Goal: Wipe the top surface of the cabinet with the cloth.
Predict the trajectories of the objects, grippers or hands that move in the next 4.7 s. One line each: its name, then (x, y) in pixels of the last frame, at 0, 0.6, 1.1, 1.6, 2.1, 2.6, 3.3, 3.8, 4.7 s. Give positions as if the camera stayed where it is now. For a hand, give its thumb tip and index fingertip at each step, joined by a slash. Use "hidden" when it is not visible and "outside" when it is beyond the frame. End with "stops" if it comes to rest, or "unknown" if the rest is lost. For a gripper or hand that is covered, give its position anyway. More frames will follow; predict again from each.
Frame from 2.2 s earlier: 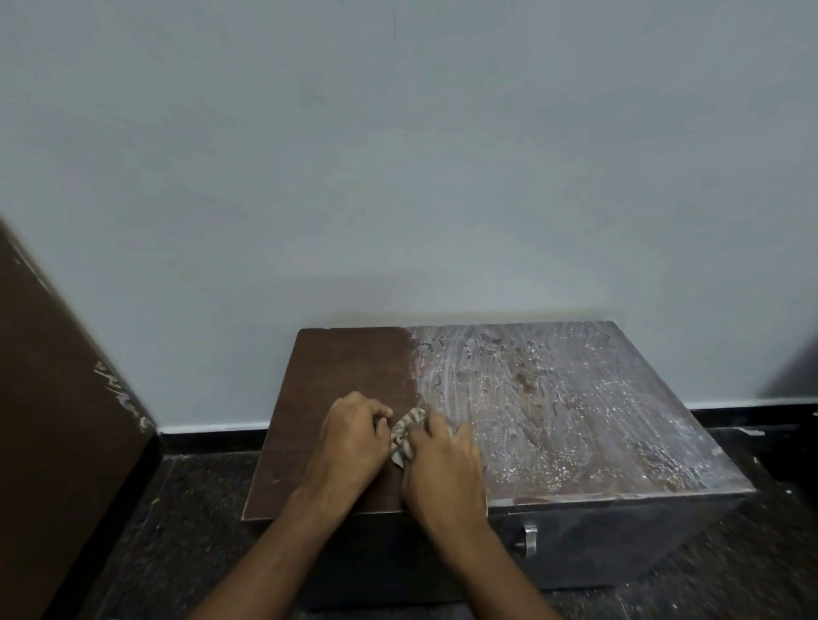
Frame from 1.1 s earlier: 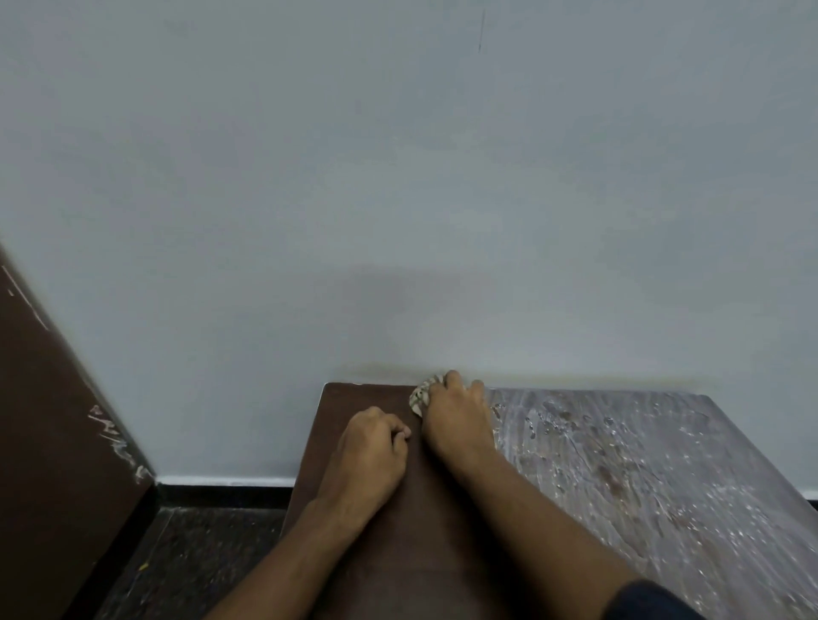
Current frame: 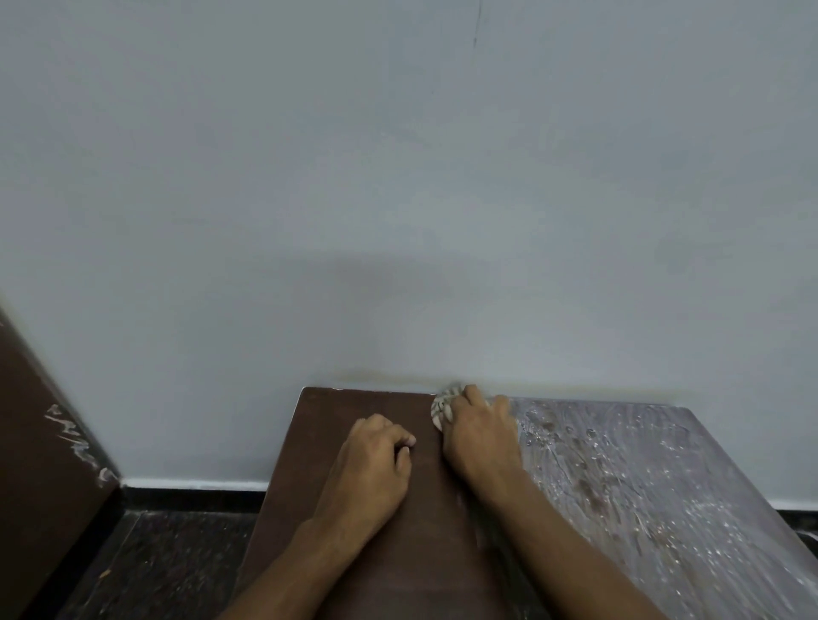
crumpled checked cloth: (445, 405) (462, 490) (464, 535) (481, 566) (490, 535) (490, 551) (490, 602) (492, 568) (508, 586)
left hand: (407, 442)/(418, 435) (441, 499)/(454, 484) (452, 503)/(456, 510) (469, 526)/(473, 515) (468, 525)/(471, 513) (462, 529)/(468, 518) (450, 510)/(468, 508) (460, 521)/(473, 512) (455, 522)/(468, 506)
right hand: (451, 413)/(454, 403) (469, 503)/(461, 492) (441, 607)/(437, 543) (495, 595)/(476, 548) (498, 554)/(487, 529) (508, 569)/(497, 536) outside/(488, 594) (510, 604)/(495, 572) outside/(512, 579)

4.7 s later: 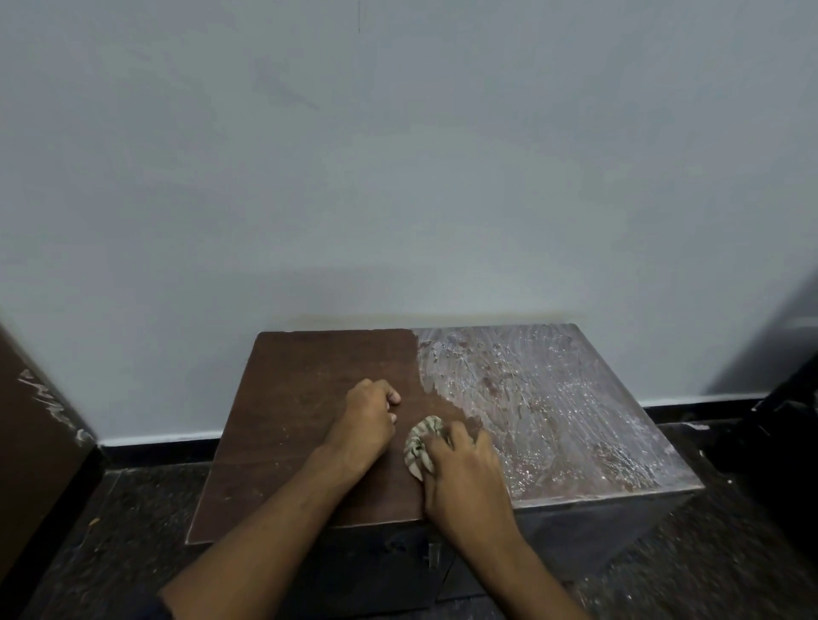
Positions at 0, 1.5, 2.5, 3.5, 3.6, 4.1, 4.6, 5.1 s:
crumpled checked cloth: (421, 444) (409, 344) (414, 332) (418, 353) (421, 375) (423, 397) (411, 462) (464, 450)
left hand: (385, 414)/(395, 402) (408, 365)/(399, 343) (407, 359)/(401, 337) (408, 366)/(400, 337) (408, 369)/(400, 341) (420, 381)/(425, 376) (434, 385)/(432, 379) (456, 397)/(455, 387)
right hand: (433, 464)/(424, 440) (415, 355)/(419, 346) (419, 340)/(422, 330) (424, 363)/(431, 355) (425, 386)/(430, 375) (425, 410)/(426, 391) (423, 482)/(419, 464) (476, 473)/(473, 440)

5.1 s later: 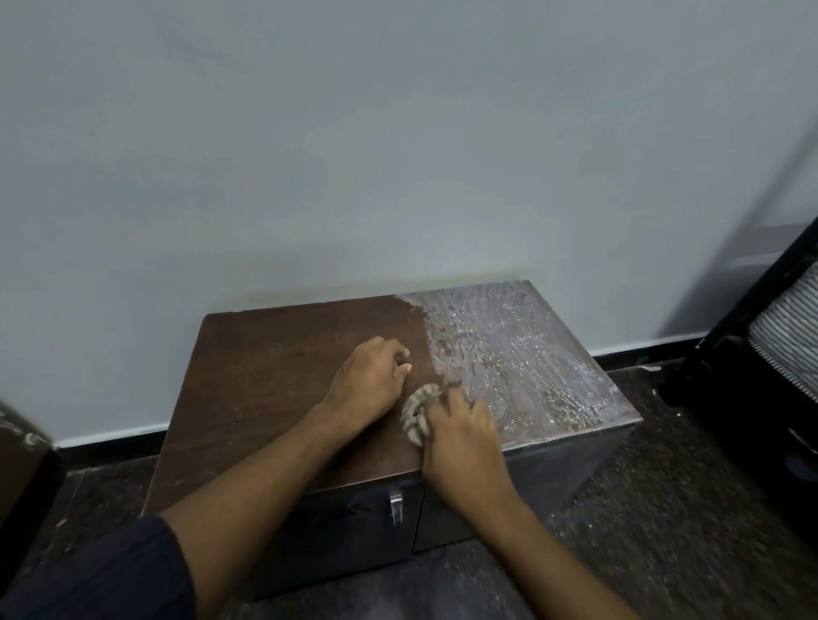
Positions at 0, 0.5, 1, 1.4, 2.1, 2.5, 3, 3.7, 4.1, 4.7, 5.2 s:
crumpled checked cloth: (418, 410) (437, 388) (424, 341) (414, 336) (389, 299) (394, 303) (423, 317) (432, 295) (438, 324) (439, 319) (458, 351)
left hand: (409, 361)/(408, 351) (421, 366)/(419, 356) (419, 356)/(417, 344) (402, 321)/(402, 306) (379, 313)/(383, 308) (382, 309)/(384, 305) (410, 309)/(411, 298) (425, 317)/(422, 303) (429, 320)/(427, 305) (428, 324)/(433, 329) (445, 346)/(450, 343)
right hand: (430, 430)/(427, 400) (450, 398)/(450, 378) (432, 348)/(434, 337) (424, 349)/(420, 333) (387, 308)/(389, 305) (401, 311)/(401, 302) (427, 321)/(428, 316) (439, 302)/(442, 292) (435, 327)/(445, 323) (442, 326)/(445, 318) (463, 356)/(463, 355)

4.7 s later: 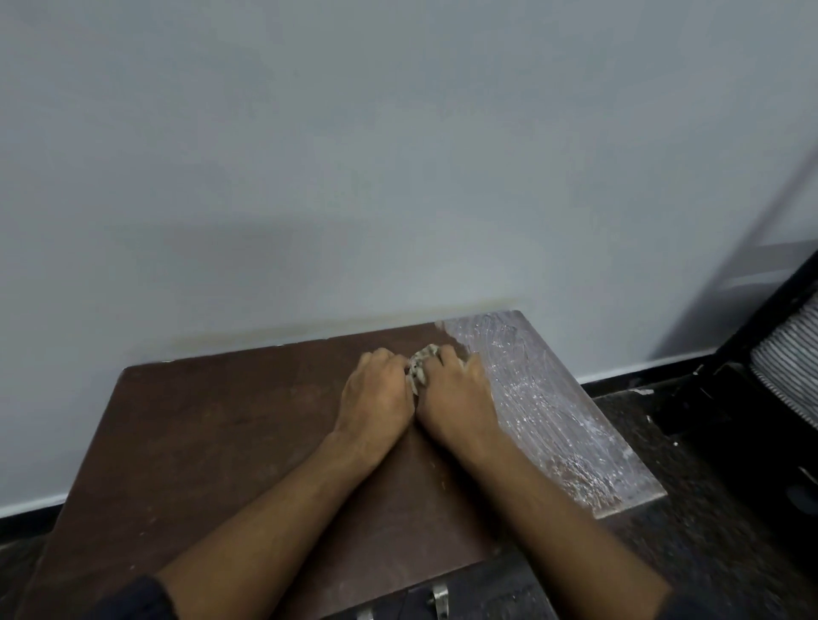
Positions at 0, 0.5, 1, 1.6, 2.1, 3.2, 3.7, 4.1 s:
crumpled checked cloth: (419, 366) (443, 411) (449, 444) (465, 436) (486, 453) (493, 445) (477, 431) (448, 348)
left hand: (405, 374)/(412, 378) (427, 405)/(433, 400) (441, 413)/(448, 402) (454, 416)/(462, 409) (475, 428)/(479, 422) (474, 422)/(479, 413) (455, 393)/(459, 378) (437, 360)/(437, 353)
right hand: (423, 375)/(427, 362) (449, 423)/(449, 412) (451, 479)/(445, 443) (468, 466)/(462, 435) (498, 474)/(493, 456) (504, 460)/(501, 434) (493, 448)/(485, 431) (462, 351)/(460, 342)

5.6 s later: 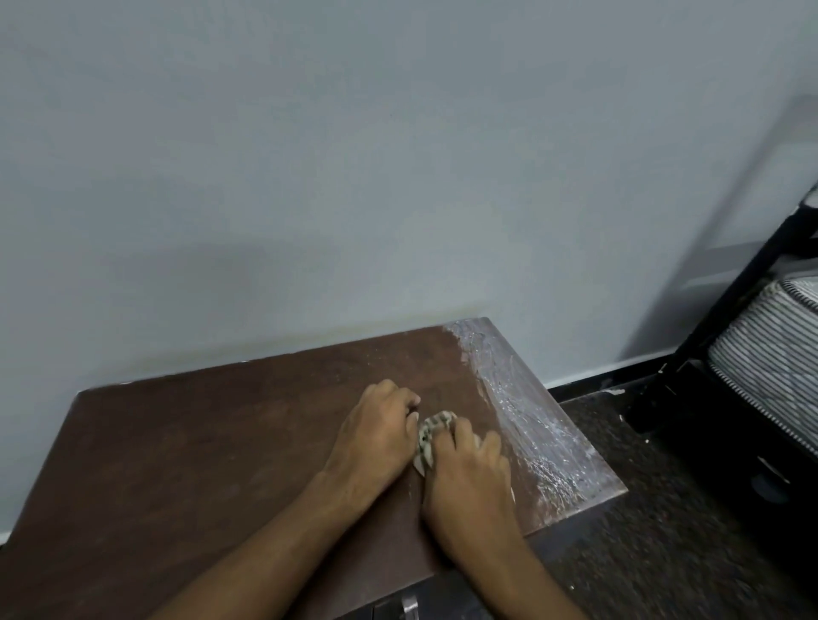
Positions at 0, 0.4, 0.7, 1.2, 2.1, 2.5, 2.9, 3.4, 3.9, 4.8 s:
crumpled checked cloth: (429, 438) (440, 448) (467, 454) (495, 453) (532, 455) (581, 441) (549, 422) (495, 423) (492, 397) (451, 338)
left hand: (416, 407)/(421, 394) (430, 434)/(437, 423) (449, 457)/(461, 446) (481, 455)/(484, 468) (512, 468)/(515, 460) (525, 462)/(522, 444) (505, 440)/(509, 427) (485, 422)/(490, 399) (483, 395)/(487, 391) (437, 346)/(447, 357)
right hand: (440, 475)/(438, 454) (443, 491)/(439, 473) (481, 465)/(478, 447) (506, 469)/(496, 461) (548, 481)/(548, 463) (597, 456)/(599, 439) (563, 431)/(557, 417) (508, 437)/(505, 418) (502, 405)/(494, 390) (454, 342)/(455, 337)

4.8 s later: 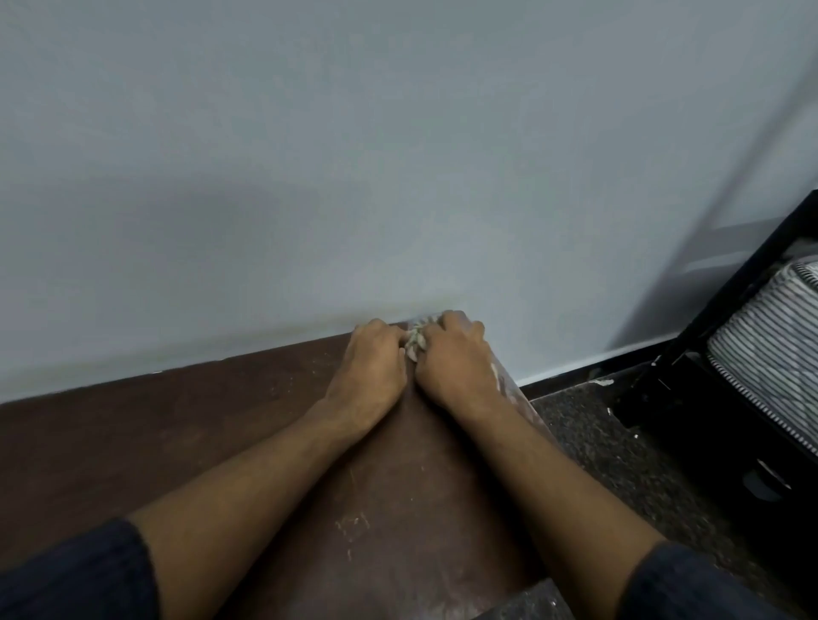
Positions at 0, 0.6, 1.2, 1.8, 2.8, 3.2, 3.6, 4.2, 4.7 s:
crumpled checked cloth: (417, 337) (437, 314) (462, 338) (444, 328) (491, 430) (469, 505) (469, 494) (453, 549) (488, 552)
left hand: (397, 350)/(410, 363) (395, 347)/(401, 322) (420, 354)/(432, 321) (420, 352)/(413, 320) (473, 436)/(484, 411) (455, 484)/(472, 463) (384, 608)/(380, 613) (378, 614)/(358, 597) (443, 588)/(457, 575)
right hand: (420, 344)/(421, 336) (451, 315)/(452, 314) (472, 345)/(477, 328) (457, 332)/(463, 321) (507, 456)/(501, 424) (491, 543)/(476, 498) (487, 528)/(486, 487) (469, 571)/(468, 534) (506, 577)/(500, 529)

